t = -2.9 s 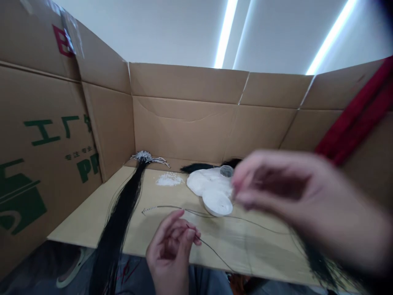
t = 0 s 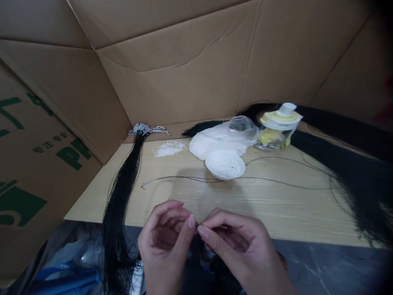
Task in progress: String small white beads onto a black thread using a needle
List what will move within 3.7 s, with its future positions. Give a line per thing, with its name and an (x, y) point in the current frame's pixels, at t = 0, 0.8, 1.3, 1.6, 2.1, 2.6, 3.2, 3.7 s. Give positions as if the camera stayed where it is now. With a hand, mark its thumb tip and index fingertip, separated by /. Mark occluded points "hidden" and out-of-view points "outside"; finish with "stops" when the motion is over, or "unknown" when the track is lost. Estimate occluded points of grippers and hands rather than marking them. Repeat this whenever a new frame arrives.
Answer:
thin black thread: (198, 225) (217, 211) (212, 220) (204, 223) (201, 221) (198, 217) (201, 214) (206, 213)
left hand: (192, 214)/(181, 203) (211, 207)/(201, 209) (208, 214)/(208, 207) (202, 216)/(197, 205) (199, 214)/(191, 201) (193, 210)/(189, 198) (194, 208)/(188, 199) unknown
right hand: (195, 228)/(198, 238) (216, 214)/(217, 224) (206, 224)/(210, 232) (202, 223)/(200, 233) (201, 222)/(200, 234) (198, 219)/(200, 231) (201, 213)/(202, 227) (207, 209)/(210, 227)

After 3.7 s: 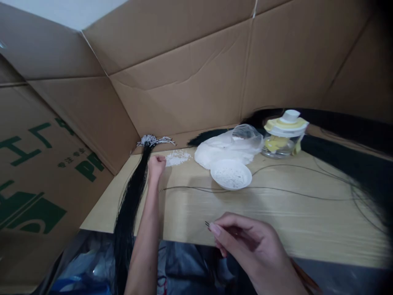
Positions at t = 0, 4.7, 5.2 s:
thin black thread: (208, 225) (202, 250) (204, 250)

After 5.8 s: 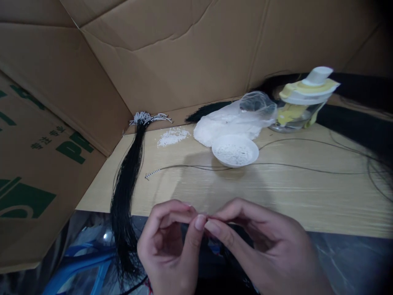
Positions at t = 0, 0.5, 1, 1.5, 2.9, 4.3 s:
thin black thread: (206, 220) (207, 221) (201, 214) (202, 207) (211, 207) (215, 220)
left hand: (202, 214)/(192, 209) (193, 206)/(179, 207) (194, 200)/(179, 199) (189, 182)/(178, 176) (160, 135)/(159, 137) (213, 216)/(184, 215)
right hand: (204, 218)/(210, 235) (211, 220)/(209, 226) (198, 212)/(204, 229) (199, 208)/(207, 227) (210, 206)/(214, 223) (211, 217)/(227, 243)

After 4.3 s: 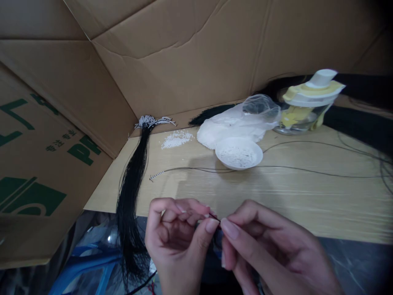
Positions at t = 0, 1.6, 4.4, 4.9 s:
thin black thread: (217, 219) (213, 233) (218, 230) (222, 233)
small white bead: hidden (204, 224) (212, 224) (217, 231)
left hand: (215, 215)/(187, 213) (203, 222)/(188, 207) (211, 222)/(194, 216) (221, 233)/(195, 219)
right hand: (212, 215)/(229, 241) (200, 259)/(223, 257) (218, 226)/(224, 243) (217, 236)/(228, 250)

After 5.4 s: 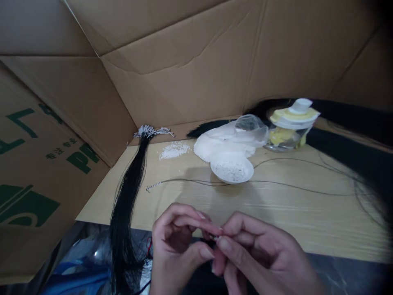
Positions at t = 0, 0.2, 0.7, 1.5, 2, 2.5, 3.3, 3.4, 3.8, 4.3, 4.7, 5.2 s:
thin black thread: (216, 240) (213, 232) (210, 245) outside outside (166, 243) (182, 238) (187, 240) (195, 214) (216, 186) (260, 228) outside
left hand: (216, 240)/(201, 219) (205, 219)/(196, 213) (203, 227)/(183, 220) (200, 275)/(169, 266) (183, 270)/(164, 265) (163, 235)/(154, 234) (191, 168)/(187, 164) (190, 168)/(186, 164) (189, 167)/(187, 164) (188, 168)/(187, 165) (185, 164)/(184, 163) (196, 285)/(189, 263)
right hand: (211, 231)/(215, 248) (206, 230)/(205, 237) (207, 246)/(215, 250) outside outside (161, 245)/(172, 258) (175, 248)/(187, 270) (182, 251)/(193, 273) (190, 216)/(198, 238) (215, 190)/(221, 204) (261, 237)/(266, 251) unknown

